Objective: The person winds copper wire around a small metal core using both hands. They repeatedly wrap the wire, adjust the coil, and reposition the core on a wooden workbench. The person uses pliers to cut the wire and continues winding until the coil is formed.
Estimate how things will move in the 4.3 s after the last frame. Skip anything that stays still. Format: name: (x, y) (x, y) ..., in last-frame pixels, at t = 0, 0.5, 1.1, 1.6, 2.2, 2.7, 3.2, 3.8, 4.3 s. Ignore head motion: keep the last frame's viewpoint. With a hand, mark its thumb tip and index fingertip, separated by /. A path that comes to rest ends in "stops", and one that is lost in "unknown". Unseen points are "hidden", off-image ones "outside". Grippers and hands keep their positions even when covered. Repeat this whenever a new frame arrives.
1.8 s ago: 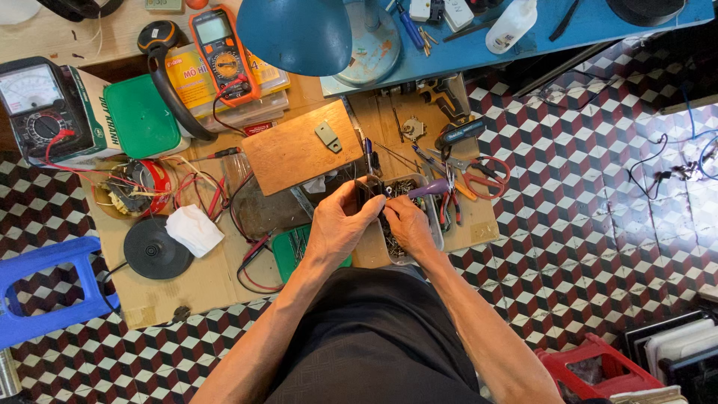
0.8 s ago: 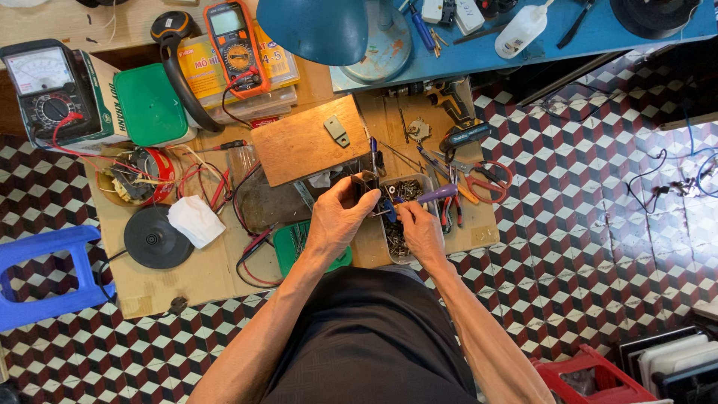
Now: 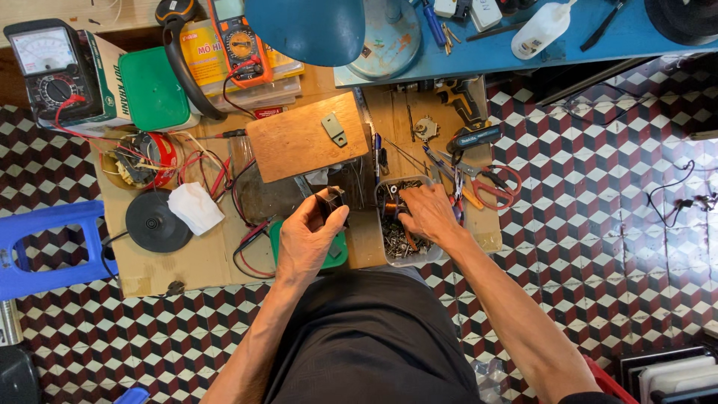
black plastic coil bobbin: (330, 204) (334, 205) (289, 185) (271, 187) (233, 210) (214, 221) (207, 229) (224, 201) (248, 175)
blue spool of copper wire: (394, 209) (399, 214) (414, 170) (419, 157) (407, 142) (396, 135) (362, 134) (321, 130) (314, 130)
purple-handled screwdriver: hidden hidden (433, 181) (439, 168) (427, 153) (418, 145) (383, 144) (341, 142) (336, 144)
left hand: (343, 210)/(337, 193) (345, 210)/(340, 191) (298, 186)/(298, 165) (282, 188)/(281, 161) (241, 205)/(248, 192) (219, 215)/(228, 203) (213, 224)/(225, 212) (233, 201)/(242, 186) (257, 178)/(271, 173)
right hand: (402, 217)/(403, 193) (392, 227)/(407, 207) (404, 182)/(433, 166) (409, 173)/(441, 156) (393, 161)/(428, 148) (382, 151)/(418, 146) (348, 152)/(380, 142) (307, 147)/(342, 135) (300, 149)/(332, 127)

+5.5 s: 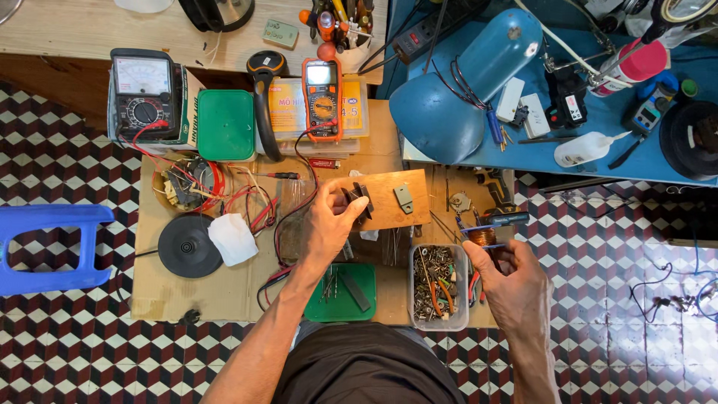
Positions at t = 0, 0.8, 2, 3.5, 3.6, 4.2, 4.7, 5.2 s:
blue spool of copper wire: (480, 235) (479, 236) (447, 210) (438, 209) (436, 208) (432, 210) (434, 211) (428, 213)
purple-handled screwdriver: (494, 254) (493, 256) (464, 227) (454, 224) (452, 223) (446, 224) (450, 225) (444, 228)
left hand: (364, 200)/(347, 183) (369, 202)/(352, 192) (421, 215)/(422, 203) (407, 225)/(405, 214) (405, 226)/(404, 216) (413, 227)/(403, 201) (401, 221)/(401, 211) (414, 212)/(411, 212)
right hand: (471, 247)/(488, 251) (467, 248)/(483, 253) (431, 222)/(460, 219) (425, 225)/(457, 215) (424, 226)/(454, 214) (422, 227)/(451, 216) (422, 231)/(452, 220) (415, 231)/(446, 223)

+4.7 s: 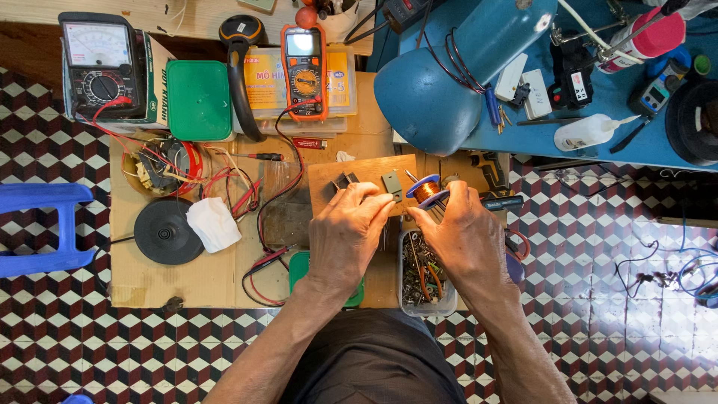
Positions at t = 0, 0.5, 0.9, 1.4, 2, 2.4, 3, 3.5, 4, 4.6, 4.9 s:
blue spool of copper wire: (427, 192) (421, 194) (421, 192) (419, 193) (419, 195) (418, 198) (422, 215) (431, 236) (441, 232) (453, 220) (451, 218)
purple-handled screwdriver: (444, 208) (437, 211) (436, 209) (436, 209) (436, 211) (438, 214) (444, 223) (457, 238) (465, 243) (474, 250) (469, 251)
left hand: (390, 206)/(390, 195) (405, 195)/(402, 195) (408, 200)/(406, 195) (402, 197)/(392, 198) (395, 197)/(388, 184) (396, 195)/(388, 186) (398, 201)/(393, 190) (394, 205)/(395, 190) (385, 210)/(388, 192) (385, 208)/(388, 187) (386, 206)/(387, 182)
right hand: (413, 213)/(447, 202) (406, 214)/(439, 206) (408, 212)/(437, 201) (406, 213)/(437, 204) (405, 218)/(437, 207) (404, 216)/(437, 208) (420, 233)/(441, 218) (440, 248)/(429, 225) (447, 253)/(441, 217) (458, 240)/(451, 208) (456, 241)/(449, 205)

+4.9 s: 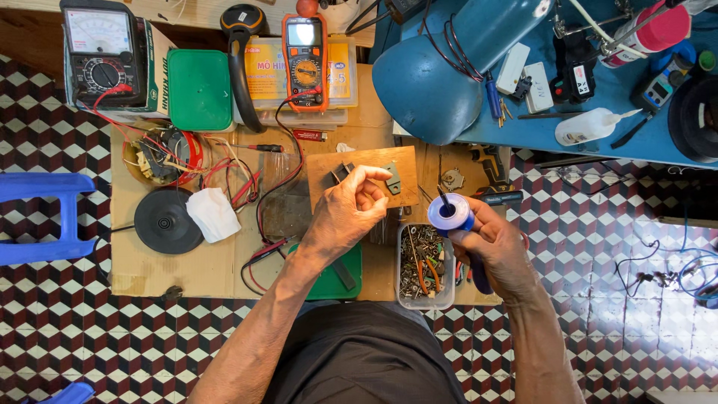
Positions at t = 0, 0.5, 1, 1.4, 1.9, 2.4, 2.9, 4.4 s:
blue spool of copper wire: (451, 215) (443, 210) (440, 205) (425, 224) (406, 224) (409, 233) (404, 241) (400, 230)
purple-handled screwdriver: (468, 249) (461, 243) (454, 229) (443, 241) (449, 258) (431, 284) stops
left hand: (384, 202)/(386, 179) (386, 200)/(393, 186) (387, 199)/(377, 163) (424, 240)/(403, 203) (404, 237)/(397, 204) (408, 252)/(400, 214) (397, 265)/(392, 210) (386, 212)/(403, 209)
right hand: (455, 238)/(449, 202) (444, 232)/(446, 195) (438, 230)/(448, 191) (422, 248)/(442, 206) (449, 269)/(448, 254) (463, 245)/(436, 225) (406, 261)/(397, 228) (396, 245)/(402, 216)

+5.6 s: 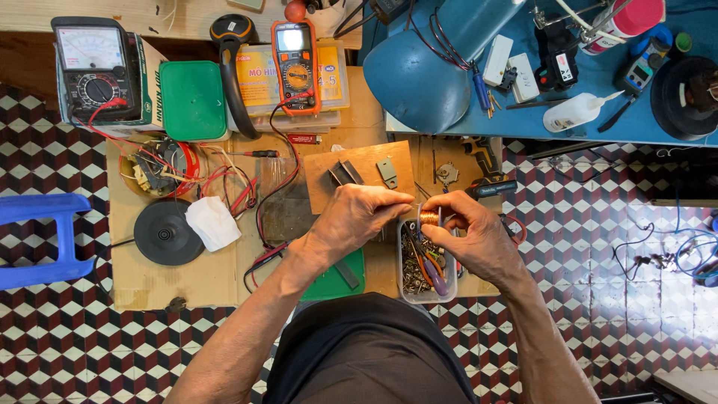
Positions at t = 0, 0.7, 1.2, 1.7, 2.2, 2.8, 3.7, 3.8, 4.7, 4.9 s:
blue spool of copper wire: (429, 218) (425, 218) (424, 210) (423, 210) (425, 210) (438, 209) (411, 227) (417, 231) (438, 218) (441, 212)
left hand: (406, 208)/(411, 196) (407, 197)/(404, 186) (400, 193)/(395, 190) (398, 188)/(394, 184) (397, 182)/(392, 182) (390, 187)/(393, 170) (392, 196)/(394, 181) (404, 199)/(406, 186) (390, 199)/(391, 173) (387, 195)/(390, 171)
right hand: (425, 230)/(426, 210) (419, 231)/(422, 209) (420, 221)/(432, 188) (414, 223)/(428, 187) (416, 222)/(426, 184) (426, 216)/(433, 182) (411, 239)/(406, 203) (415, 239)/(414, 212) (436, 226)/(438, 209) (438, 221)/(441, 201)

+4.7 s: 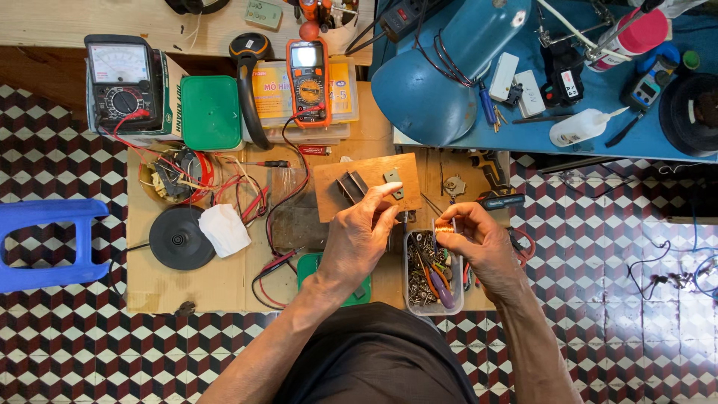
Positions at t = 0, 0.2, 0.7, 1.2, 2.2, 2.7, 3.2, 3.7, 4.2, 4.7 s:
blue spool of copper wire: (444, 229) (447, 223) (427, 224) (428, 215) (429, 208) (427, 209) (429, 208) (427, 217) (406, 220) (391, 197)
left hand: (395, 209)/(397, 184) (393, 205)/(396, 182) (397, 199)/(397, 187) (400, 209)/(406, 194) (414, 218)/(392, 201) (406, 188)/(414, 186) (411, 212)/(418, 203) (419, 230)/(423, 198) (405, 238)/(410, 199) (384, 210)/(380, 183)
right hand: (442, 237)/(444, 220) (443, 232)/(446, 212) (428, 227)/(431, 193) (433, 214)/(428, 188) (421, 215)/(436, 195) (417, 219)/(436, 193) (417, 219)/(432, 197) (422, 237)/(434, 207) (430, 208)/(432, 200) (418, 227)/(421, 217)

